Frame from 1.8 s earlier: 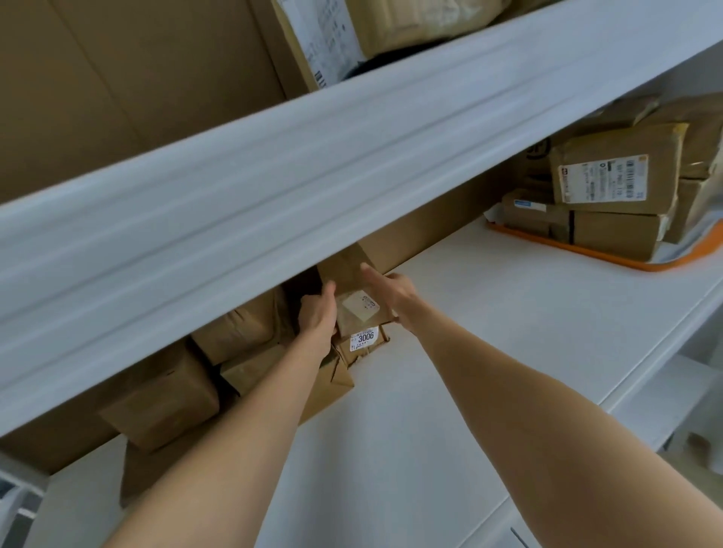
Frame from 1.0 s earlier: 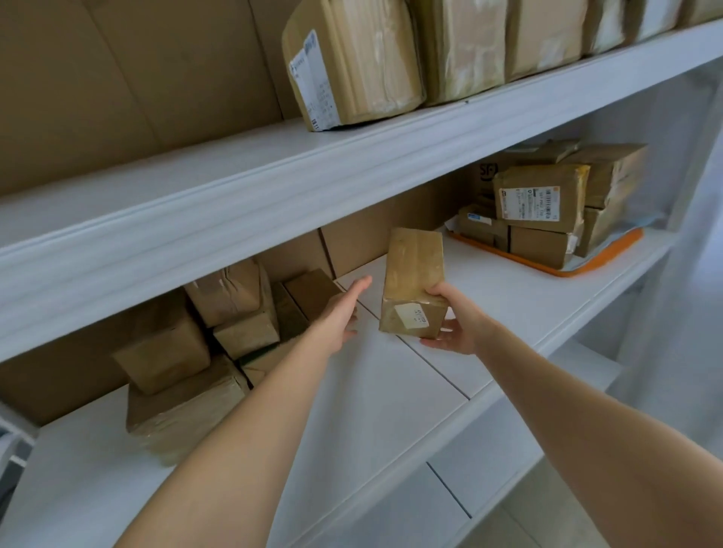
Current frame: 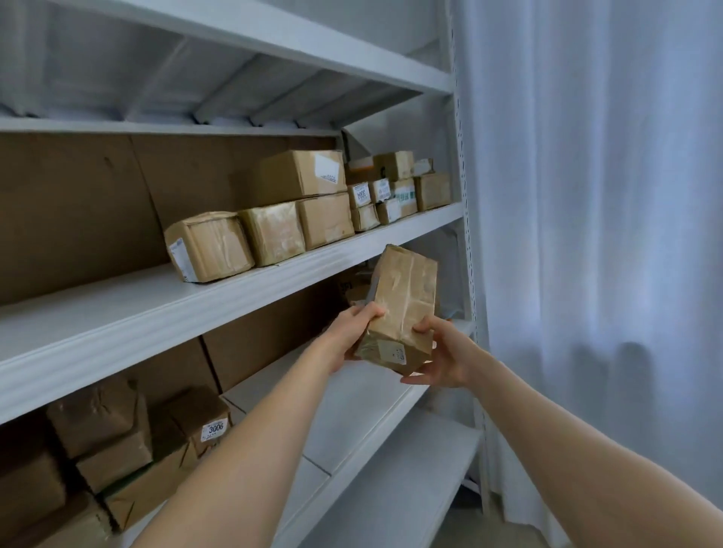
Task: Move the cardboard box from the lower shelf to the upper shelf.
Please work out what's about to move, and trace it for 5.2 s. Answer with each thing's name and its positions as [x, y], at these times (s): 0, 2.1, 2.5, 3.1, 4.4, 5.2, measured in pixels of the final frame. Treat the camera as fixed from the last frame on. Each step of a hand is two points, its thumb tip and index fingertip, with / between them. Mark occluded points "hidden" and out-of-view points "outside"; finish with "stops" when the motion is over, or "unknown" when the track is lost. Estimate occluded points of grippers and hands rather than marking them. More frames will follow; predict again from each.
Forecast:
taped cardboard box with small white end sticker: [399, 307] [359, 156] [367, 155] [373, 155] [360, 162] [360, 162]
right hand: [409, 334]/[402, 338] [356, 161]/[358, 155] [357, 161]/[366, 151] [365, 162]/[367, 158] [390, 170]/[408, 159] [407, 272]/[421, 259]

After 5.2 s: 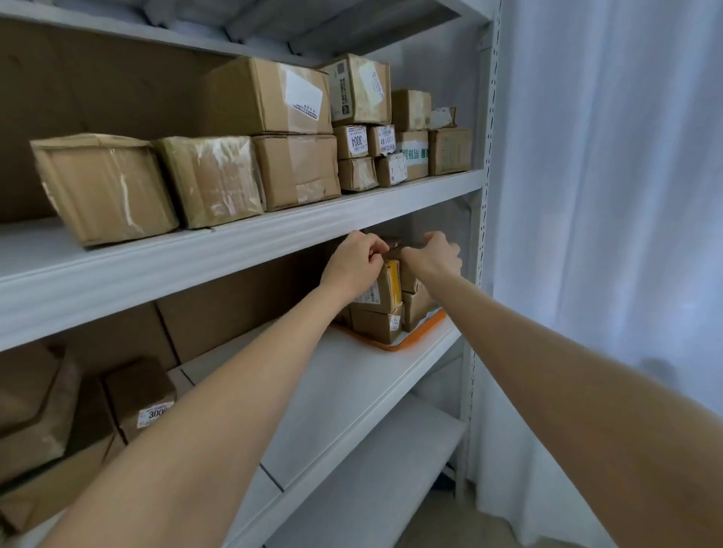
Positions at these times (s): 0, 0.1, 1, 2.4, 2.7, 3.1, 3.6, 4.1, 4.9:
crumpled cardboard box with white top label: [25, 386] [25, 386] [25, 386] [25, 386] [49, 398] [133, 369] [126, 369] [129, 379] [197, 342]
flat long cardboard box with side label: [40, 438] [40, 438] [40, 438] [40, 438] [56, 440] [113, 428] [37, 446] stops
small cardboard box labelled 3006: [141, 395] [141, 395] [141, 395] [141, 395] [159, 388] [219, 376] [239, 378] stops
large tape-wrapped cardboard box with shipping label: hidden outside outside outside outside [33, 526] outside stops
cardboard box with green printed top: [68, 469] [68, 469] [68, 469] [68, 469] [88, 474] [157, 459] [166, 447] stops
left hand: [378, 248]/[385, 244] [362, 275]/[366, 266] [136, 429]/[145, 415] outside outside outside [1, 382]/outside [69, 394]/[19, 386] [102, 329]/[98, 323]
right hand: [406, 250]/[426, 235] [398, 271]/[418, 256] [158, 403]/[200, 373] [74, 435]/[105, 426] [114, 427]/[147, 419] [186, 413]/[211, 414] [141, 334]/[204, 326] [77, 354]/[143, 316] [203, 322]/[224, 337]

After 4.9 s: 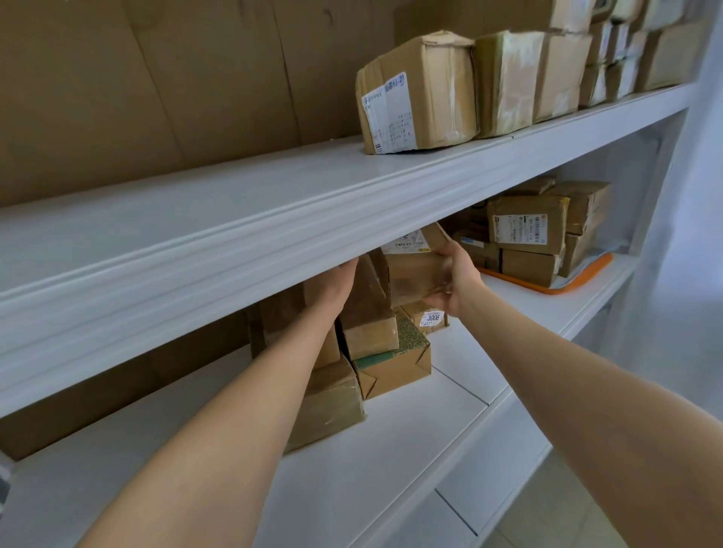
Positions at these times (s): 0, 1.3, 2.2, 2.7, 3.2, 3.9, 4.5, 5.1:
crumpled cardboard box with white top label: [413, 266] [404, 280] [582, 268] outside outside outside outside outside
flat long cardboard box with side label: [368, 319] [372, 318] [550, 319] outside outside hidden outside outside
left hand: [353, 246]/[339, 243] [368, 302]/[357, 311] [527, 310]/[504, 318] [706, 258]/[659, 255] outside outside outside outside
right hand: [433, 244]/[438, 262] [429, 278]/[420, 299] [619, 283]/[591, 299] outside outside outside outside outside

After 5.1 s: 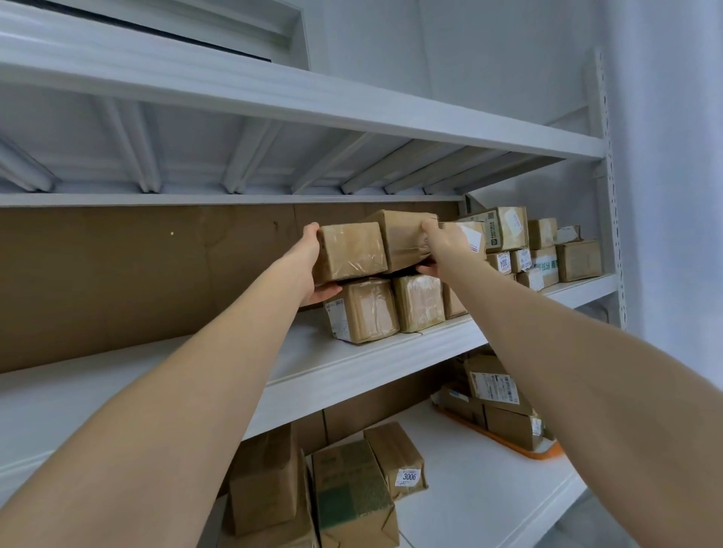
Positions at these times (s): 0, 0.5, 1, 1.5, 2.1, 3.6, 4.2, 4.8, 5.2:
flat long cardboard box with side label: [349, 251] [350, 244] [333, 250] [320, 257] [298, 314] [308, 328] stops
left hand: [325, 222]/[327, 259] [328, 222]/[338, 260] [320, 219]/[283, 243] [300, 224]/[301, 245] [262, 287]/[260, 293] [310, 303]/[314, 292] [328, 463]/[308, 444] [255, 451]/[235, 469] [266, 457]/[264, 473]
right hand: [422, 226]/[434, 232] [416, 231]/[431, 242] [412, 215]/[416, 206] [327, 242]/[341, 211] [297, 301]/[313, 273] [354, 341]/[373, 320] [354, 451]/[377, 429] [274, 450]/[300, 465] [278, 456]/[290, 475]

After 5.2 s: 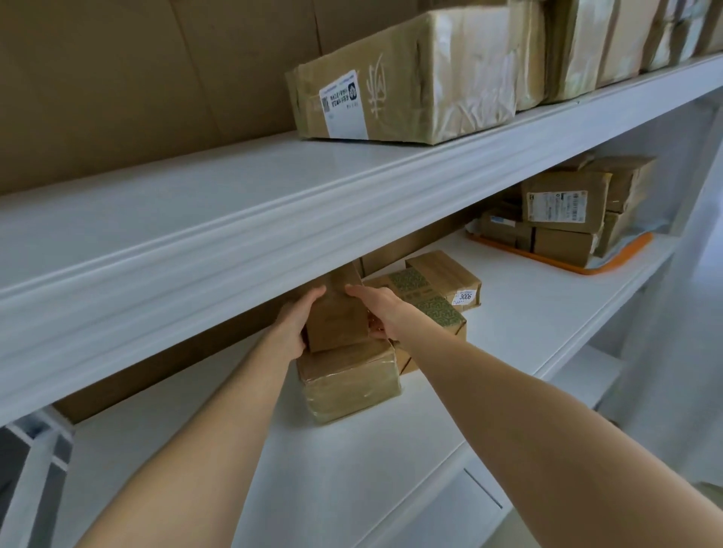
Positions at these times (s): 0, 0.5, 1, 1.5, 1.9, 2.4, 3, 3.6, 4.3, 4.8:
long brown taped cardboard box: [337, 311] [417, 282] [641, 280] outside outside outside outside outside outside outside
left hand: [332, 285]/[328, 302] [398, 293]/[395, 297] [612, 279]/[589, 293] outside outside outside outside outside outside outside
right hand: [346, 284]/[356, 301] [421, 289]/[429, 304] [663, 307]/[626, 314] outside outside outside outside outside outside outside

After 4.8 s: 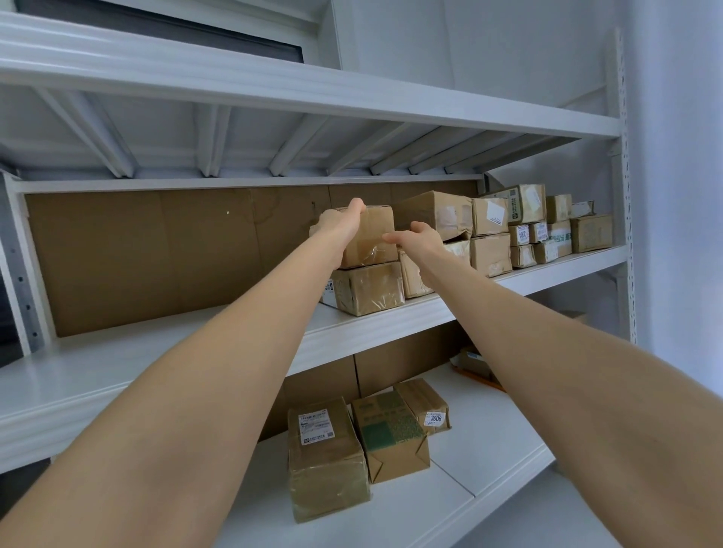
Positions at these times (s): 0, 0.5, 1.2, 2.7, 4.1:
small cardboard box labelled 3006: [424, 406] [424, 406] [424, 406] [460, 379] [575, 180]
left hand: [358, 203]/[338, 217] [424, 251]/[436, 248] [420, 409]/[398, 390] [448, 368]/[422, 376] [567, 172]/[550, 189]
right hand: [385, 236]/[413, 223] [448, 262]/[480, 235] [453, 379]/[477, 376] [471, 376]/[476, 388] [602, 179]/[596, 198]

